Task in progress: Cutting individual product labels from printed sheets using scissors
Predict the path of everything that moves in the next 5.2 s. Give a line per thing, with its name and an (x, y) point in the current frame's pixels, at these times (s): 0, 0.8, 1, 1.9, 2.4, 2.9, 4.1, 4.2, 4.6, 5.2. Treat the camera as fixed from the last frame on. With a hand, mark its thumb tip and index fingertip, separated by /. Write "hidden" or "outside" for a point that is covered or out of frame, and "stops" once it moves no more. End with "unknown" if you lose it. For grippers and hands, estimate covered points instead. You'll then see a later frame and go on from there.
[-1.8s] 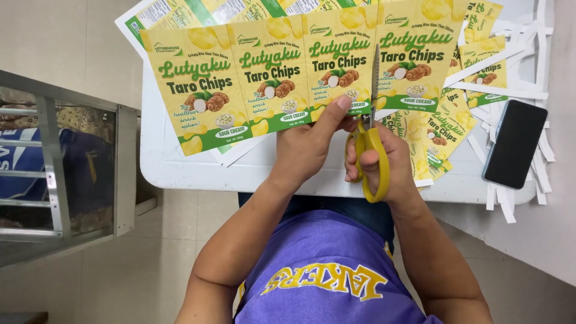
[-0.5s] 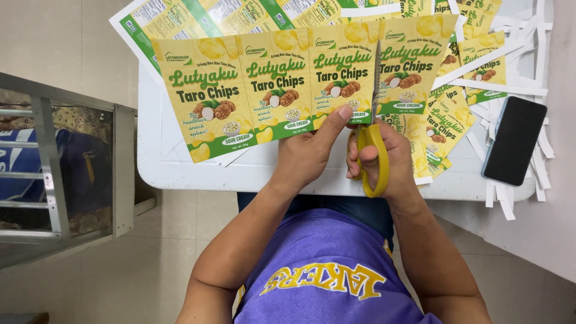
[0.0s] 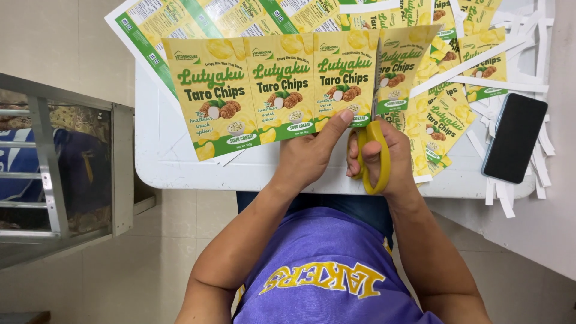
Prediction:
yellow-handled scissors: (372, 131) (371, 129) (370, 127) (400, 112) (358, 140) (357, 132) stops
trimmed taro chips label strip: (292, 88) (285, 90) (282, 88) (282, 61) (315, 39) (323, 50) stops
left hand: (348, 115)/(344, 100) (351, 115)/(341, 98) (349, 112)/(339, 100) (294, 99)/(289, 91) (316, 79)/(325, 80) (323, 91)/(332, 94) (326, 88)/(335, 91) (327, 88)/(335, 90) (327, 90)/(336, 93) (329, 91)/(338, 94)
right hand: (372, 145)/(351, 149) (373, 143)/(352, 148) (367, 139)/(352, 147) (394, 128)/(378, 107) (363, 171)/(333, 135) (360, 162)/(332, 129) (358, 160)/(334, 136) (356, 161)/(334, 135) (352, 160)/(335, 136) (351, 162)/(338, 138)

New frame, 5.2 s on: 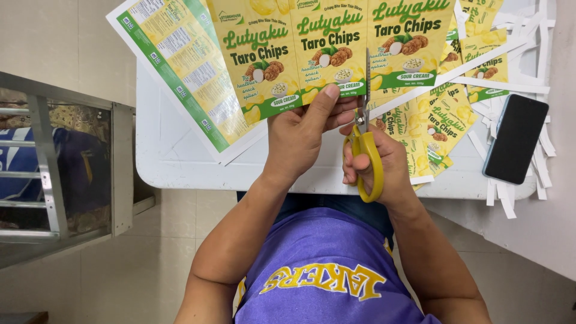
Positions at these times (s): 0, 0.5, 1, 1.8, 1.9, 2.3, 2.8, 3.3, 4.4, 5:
yellow-handled scissors: (364, 131) (374, 133) (372, 130) (376, 129) (376, 129) (374, 128) (375, 127) (376, 123) (376, 115) (402, 100)
trimmed taro chips label strip: (330, 49) (347, 58) (343, 56) (347, 68) (348, 69) (347, 69) (347, 76) (317, 83) (320, 78) (336, 81)
left hand: (335, 91)/(343, 95) (344, 101)/(352, 108) (342, 99)/(350, 107) (346, 110)/(342, 120) (347, 109)/(343, 120) (348, 108)/(343, 122) (348, 112)/(341, 126) (347, 115)/(340, 128) (348, 108)/(340, 121) (326, 113)/(320, 111)
right hand: (357, 163)/(343, 139) (373, 157)/(350, 135) (365, 155)/(350, 135) (374, 151)/(349, 138) (374, 150)/(350, 138) (368, 153)/(355, 144) (373, 147)/(354, 149) (376, 139)/(353, 148) (373, 121)/(355, 139) (366, 123)/(381, 119)

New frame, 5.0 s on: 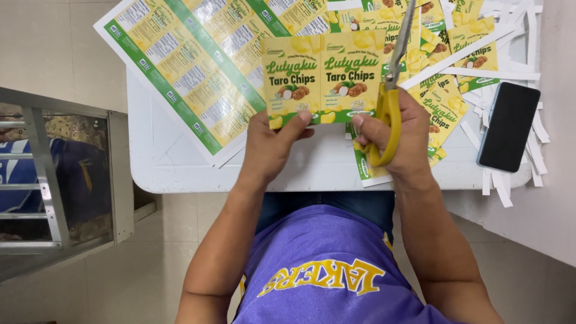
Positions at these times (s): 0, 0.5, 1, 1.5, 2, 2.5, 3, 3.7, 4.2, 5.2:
yellow-handled scissors: (389, 95) (339, 147) (344, 129) (344, 127) (344, 127) (344, 126) (346, 125) (353, 126) (352, 125) (357, 127)
trimmed taro chips label strip: (322, 78) (312, 23) (334, 38) (336, 40) (337, 40) (338, 40) (339, 38) (353, 49) (351, 51) (331, 69)
left hand: (313, 111)/(308, 109) (300, 62)/(305, 59) (318, 76)/(323, 79) (322, 78)/(325, 86) (324, 76)/(325, 81) (324, 76)/(326, 82) (326, 75)/(328, 81) (336, 93)/(336, 98) (335, 94)/(335, 95) (343, 111)/(342, 122)
right hand: (354, 119)/(370, 114) (345, 181)/(319, 144) (346, 160)/(322, 130) (346, 159)/(322, 129) (344, 155)/(323, 130) (340, 155)/(324, 131) (340, 158)/(327, 131) (350, 155)/(328, 135) (345, 156)/(329, 135) (355, 153)/(336, 152)

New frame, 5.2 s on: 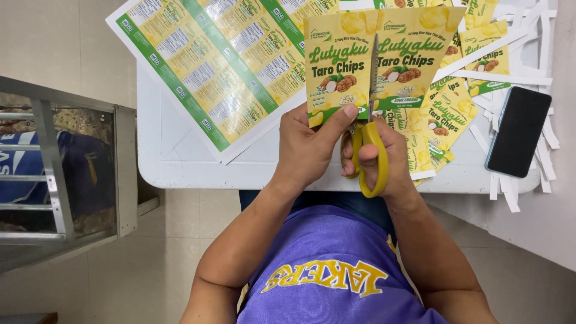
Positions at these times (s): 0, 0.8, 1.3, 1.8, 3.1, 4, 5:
yellow-handled scissors: (369, 126) (371, 123) (368, 121) (369, 119) (375, 111) (426, 108) (480, 114)
trimmed taro chips label strip: (347, 67) (340, 77) (337, 77) (339, 77) (340, 78) (378, 100) (414, 37)
left hand: (357, 109)/(355, 120) (362, 117)/(354, 134) (358, 114)/(352, 133) (355, 115)/(350, 131) (357, 106)/(345, 116) (375, 142)/(354, 115) (386, 55)/(372, 50)
right hand: (368, 151)/(346, 151) (371, 149)/(350, 151) (366, 147)/(351, 149) (363, 146)/(350, 148) (380, 118)/(358, 125) (387, 127)/(402, 108) (445, 123)/(454, 111)

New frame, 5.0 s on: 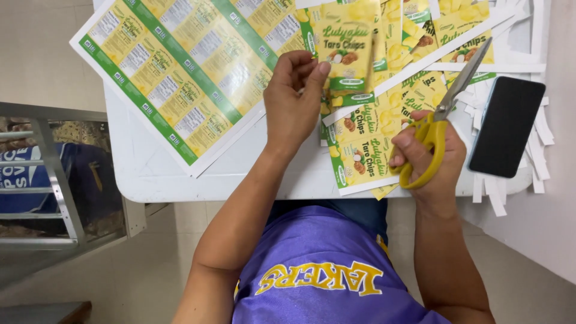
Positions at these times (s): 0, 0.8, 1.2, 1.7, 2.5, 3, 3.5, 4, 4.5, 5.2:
yellow-handled scissors: (436, 121) (438, 118) (442, 119) (384, 106) (392, 88) (344, 157) (337, 142) (336, 139) (339, 136) (349, 144)
trimmed taro chips label strip: (347, 47) (374, 35) (374, 35) (374, 35) (374, 35) hidden hidden hidden hidden hidden
taro chips label strip with white margins: (315, 40) (331, 33) (275, 45) (190, 53) (227, 74) (168, 64) (177, 78) (179, 79) (184, 80) (195, 77)
left hand: (324, 67)/(314, 59) (321, 43)/(301, 25) (228, 11)/(224, 16) (108, 60)/(97, 41) (232, 120)/(237, 107) (212, 85)/(223, 88) (216, 98)/(221, 91) (217, 99)/(226, 100) (221, 102)/(227, 94) (234, 103)/(240, 101)
right hand: (399, 133)/(411, 118) (403, 135)/(412, 117) (409, 131)/(416, 116) (349, 137)/(368, 111) (339, 112)/(357, 73) (341, 200)/(324, 142) (332, 189)/(318, 131) (334, 185)/(318, 130) (333, 183)/(320, 131) (337, 185)/(329, 138)

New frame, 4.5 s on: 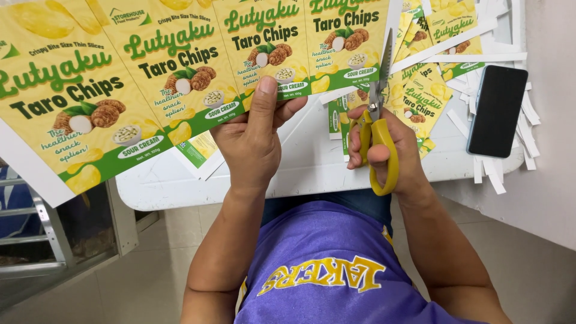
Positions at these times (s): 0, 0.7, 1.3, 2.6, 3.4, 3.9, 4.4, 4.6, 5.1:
yellow-handled scissors: (376, 115) (385, 122) (384, 119) (390, 109) (387, 107) (392, 100) (393, 101) (394, 99) (397, 97)
taro chips label strip with white margins: (229, 67) (238, 65) (234, 60) (242, 73) (239, 77) (242, 87) (244, 86) (246, 85) (241, 84)
left hand: (271, 85)/(273, 78) (281, 86)/(284, 85) (277, 87)/(282, 89) (277, 100)/(278, 88) (277, 101)/(280, 91) (280, 107)/(281, 96) (281, 108)/(283, 100) (283, 108)/(285, 100) (276, 108)/(278, 98)
right hand: (379, 157)/(351, 116) (380, 160)/(359, 121) (381, 157)/(356, 120) (385, 139)/(361, 112) (376, 141)/(365, 116) (380, 135)/(366, 121) (377, 134)/(372, 118) (379, 132)/(374, 120) (391, 133)/(372, 117)

